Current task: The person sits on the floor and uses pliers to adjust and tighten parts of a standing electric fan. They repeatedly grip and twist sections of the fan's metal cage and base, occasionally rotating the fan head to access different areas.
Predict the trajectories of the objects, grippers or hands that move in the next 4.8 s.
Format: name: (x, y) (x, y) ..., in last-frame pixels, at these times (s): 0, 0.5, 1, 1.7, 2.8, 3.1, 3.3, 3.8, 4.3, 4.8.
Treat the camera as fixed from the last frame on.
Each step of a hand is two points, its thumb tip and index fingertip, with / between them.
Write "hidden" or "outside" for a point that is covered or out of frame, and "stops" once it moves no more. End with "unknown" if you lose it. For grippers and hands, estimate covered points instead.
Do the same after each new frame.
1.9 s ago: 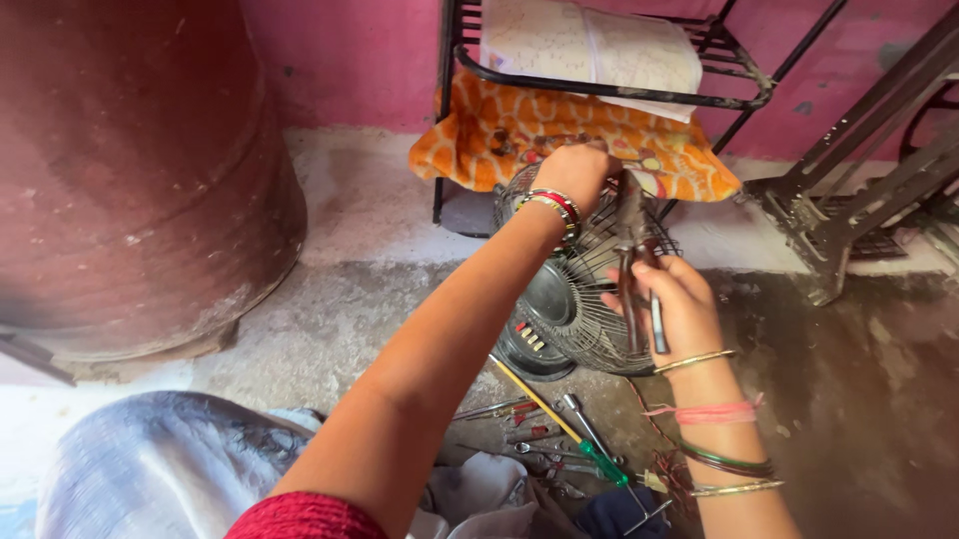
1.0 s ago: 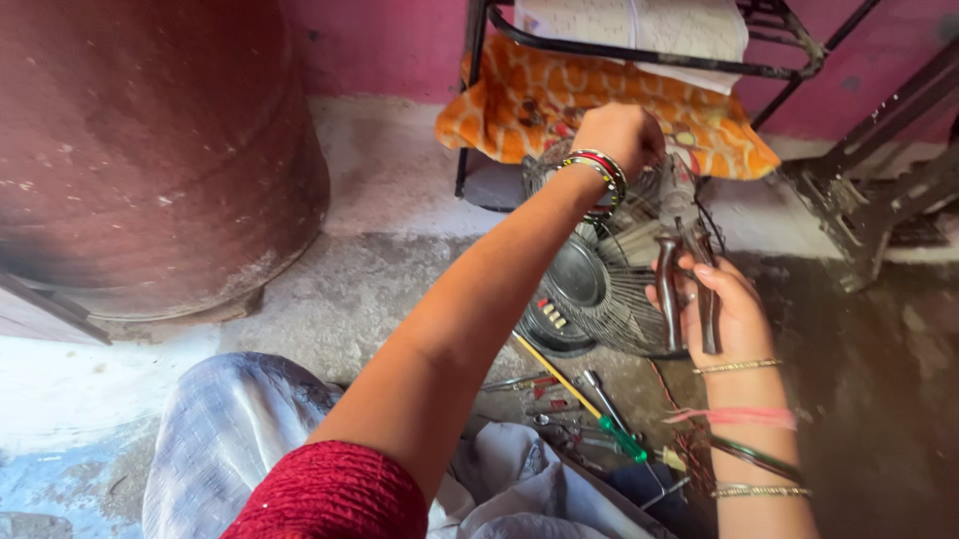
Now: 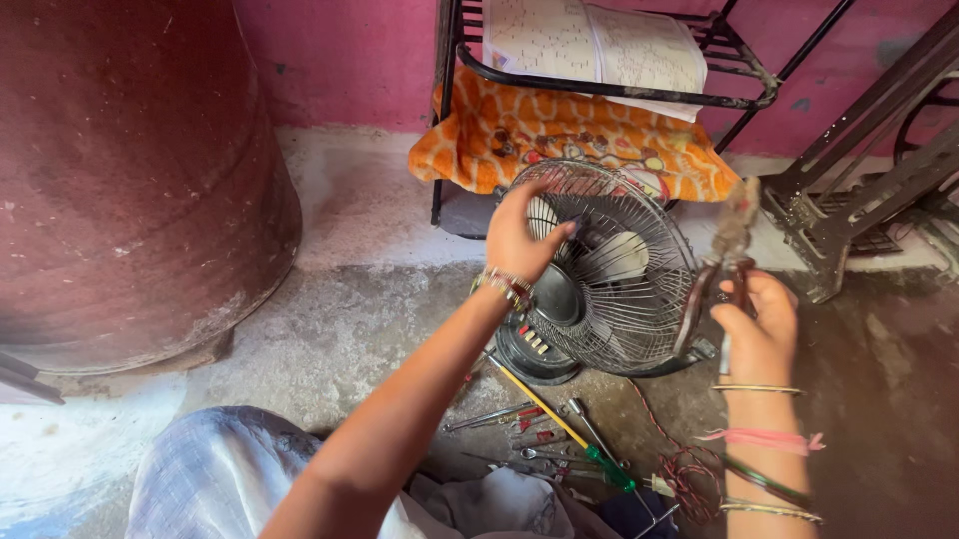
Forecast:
brown-handled pliers: (725, 266) (722, 307) (718, 316) (722, 312) (624, 322) (665, 297) (629, 325) (628, 314) (595, 322) (597, 329)
electric fan with wire cage: (595, 273) (595, 273) (595, 273) (596, 279) (483, 323) (492, 332) (487, 350) (493, 342) stops
left hand: (571, 231)/(545, 187) (463, 375)/(459, 372) (436, 430)/(412, 411) (530, 255)/(504, 274) (391, 332)/(402, 349) (439, 318)/(399, 297) (475, 325)/(449, 291) (470, 296)/(450, 241) (474, 270)/(465, 230) (473, 271)/(461, 232)
right hand: (716, 309)/(733, 275) (715, 348)/(731, 325) (707, 348)/(722, 327) (722, 359)/(725, 320) (645, 348)/(624, 323) (693, 344)/(663, 308) (681, 366)/(644, 341) (669, 356)/(635, 320) (646, 349)/(599, 315) (659, 352)/(612, 316)

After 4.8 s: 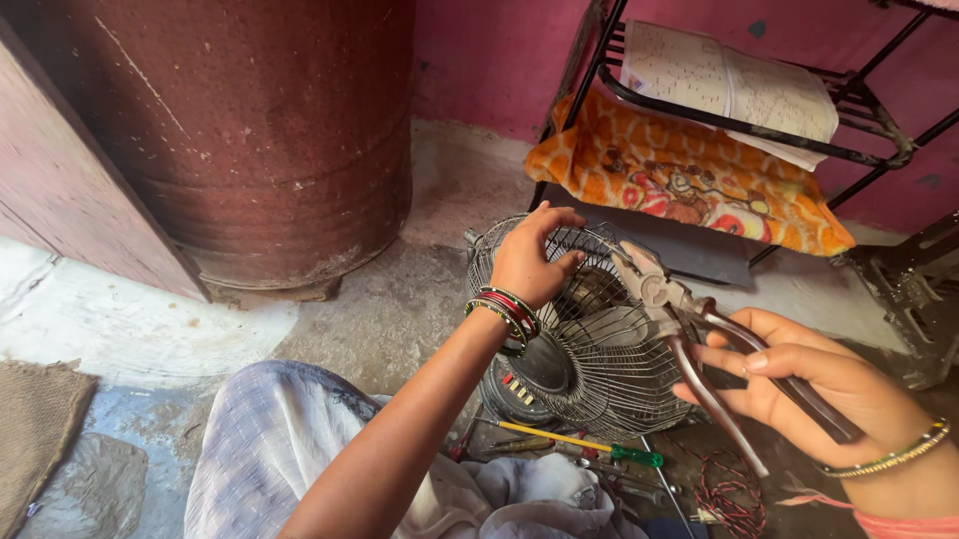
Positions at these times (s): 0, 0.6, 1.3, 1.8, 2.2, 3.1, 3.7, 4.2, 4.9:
brown-handled pliers: (698, 329) (675, 310) (686, 301) (699, 293) (658, 312) (685, 301) (708, 272) (713, 245) (695, 225)
left hand: (581, 259)/(580, 222) (579, 262)/(577, 225) (578, 263)/(578, 224) (580, 265)/(579, 223) (583, 265)/(583, 220) (667, 350)/(683, 310) (631, 378)/(612, 285) (631, 380)/(618, 287) (631, 383)/(624, 291)
right hand: (758, 360)/(715, 321) (728, 334)/(686, 315) (719, 319)/(686, 296) (749, 304)/(704, 287) (730, 329)/(666, 325) (672, 389)/(733, 274) (735, 255)/(775, 254) (731, 236)/(780, 236) (693, 254)/(684, 251)

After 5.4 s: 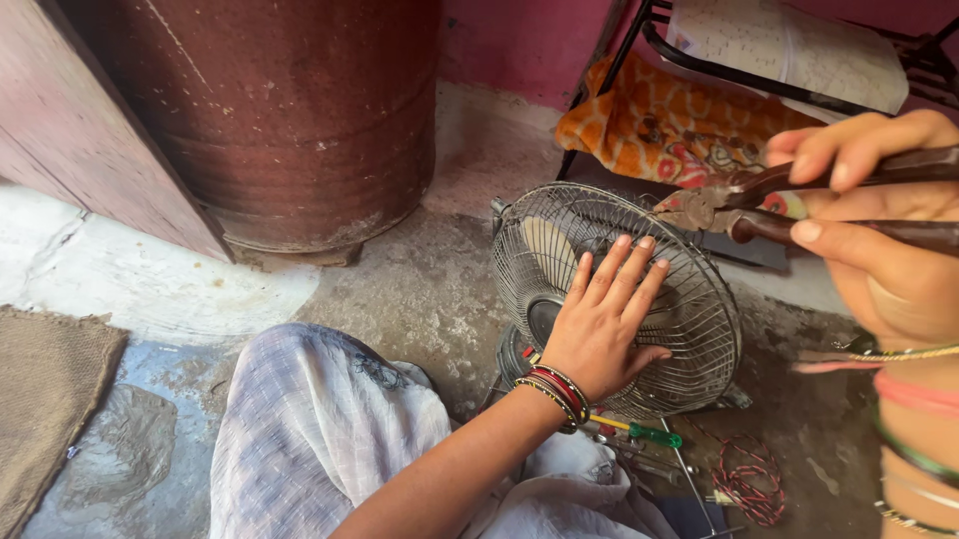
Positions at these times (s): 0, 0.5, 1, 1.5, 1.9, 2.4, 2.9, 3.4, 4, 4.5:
brown-handled pliers: (772, 207) (770, 221) (792, 224) (791, 264) (790, 299) (746, 315) (676, 300) (723, 322) (686, 306) (700, 307)
left hand: (667, 357)/(663, 259) (669, 362)/(665, 263) (668, 360)/(665, 262) (665, 307)/(648, 236) (652, 272)/(654, 242) (639, 261)/(666, 284) (677, 261)/(643, 263) (672, 260)/(635, 271) (621, 262)/(614, 190) (621, 266)/(616, 190)
right hand: (781, 225)/(802, 217) (785, 267)/(805, 245) outside unknown

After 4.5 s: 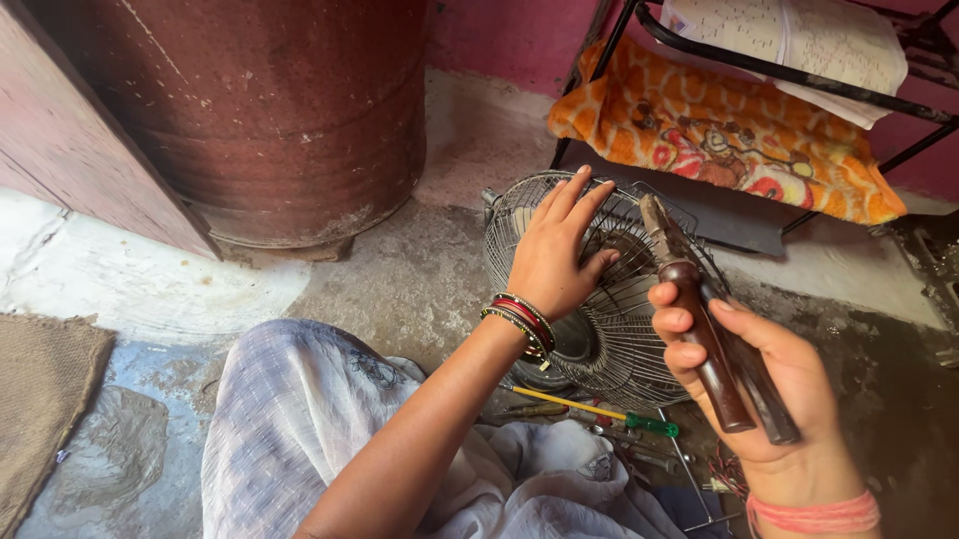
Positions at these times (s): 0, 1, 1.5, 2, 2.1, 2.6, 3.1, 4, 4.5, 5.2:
brown-handled pliers: (695, 299) (846, 288) (799, 343) (820, 454) (799, 467) (655, 467) (655, 480) (655, 480) (655, 480) hidden
left hand: (615, 259)/(608, 182) (611, 250)/(600, 187) (602, 251)/(596, 195) (607, 210)/(600, 187) (603, 209)/(599, 190) (596, 211)/(597, 190) (619, 206)/(608, 190) (617, 199)/(611, 197) (617, 192)/(608, 197) (613, 192)/(596, 200)
right hand: (721, 306)/(672, 282) (914, 338)/(829, 280) (810, 366)/(794, 342) (814, 442)/(807, 434) (798, 453)/(799, 447) (667, 459)/(665, 439) (850, 320)/(844, 324) (636, 202)/(630, 184) (628, 203)/(631, 189) (627, 204)/(626, 191)

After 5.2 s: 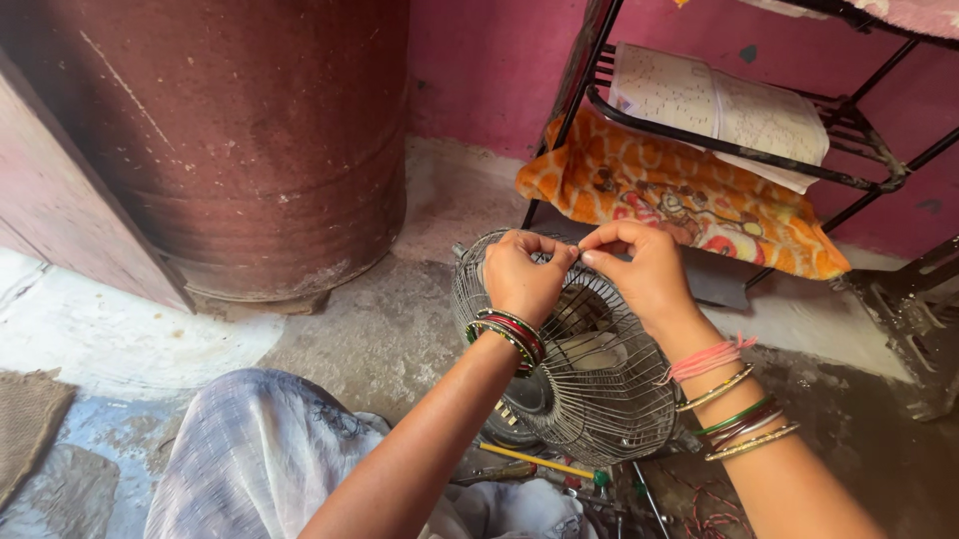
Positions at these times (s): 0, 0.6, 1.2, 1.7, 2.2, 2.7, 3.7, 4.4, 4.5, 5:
left hand: (572, 247)/(558, 253) (596, 256)/(577, 250) (586, 241)/(575, 242) (586, 236)/(580, 237) (565, 248)/(558, 242) (577, 252)/(567, 247) (567, 251)/(561, 249) stops
right hand: (586, 258)/(585, 246) (604, 258)/(589, 245) (611, 250)/(592, 231) (608, 242)/(594, 229) (591, 243)/(579, 228) (597, 246)/(582, 238) (595, 249)/(586, 241) (576, 262)/(581, 245) (576, 263)/(580, 246) (568, 266)/(579, 247)

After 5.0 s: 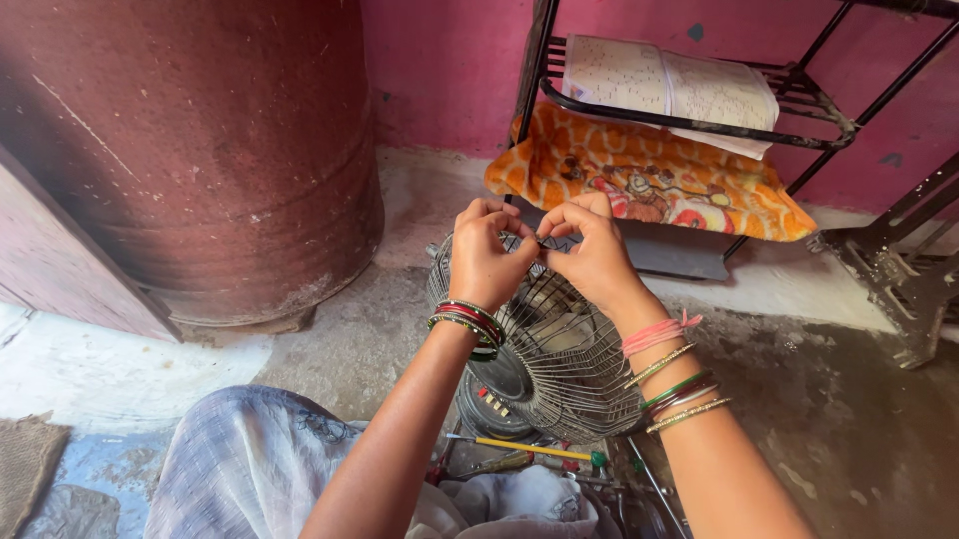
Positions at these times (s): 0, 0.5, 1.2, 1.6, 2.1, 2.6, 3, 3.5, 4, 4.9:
brown-handled pliers: (620, 506) (620, 506) (620, 506) (620, 506) (620, 506) (620, 506) (666, 470) (727, 422) (794, 369) (560, 314)
left hand: (530, 241)/(526, 238) (530, 247)/(527, 236) (537, 237)/(534, 233) (536, 236)/(536, 230) (545, 244)/(534, 228) (607, 359)/(611, 307) (694, 534)/(727, 503) (642, 532)/(669, 503) (716, 441)/(691, 374) (576, 298)/(565, 312)
right hand: (538, 256)/(545, 236) (555, 243)/(552, 226) (562, 232)/(555, 223) (562, 230)/(554, 224) (621, 229)/(615, 214) (695, 416)/(685, 401) (626, 476)/(620, 457) (673, 466)/(682, 470) (824, 387)/(802, 369) (580, 395)/(579, 319)

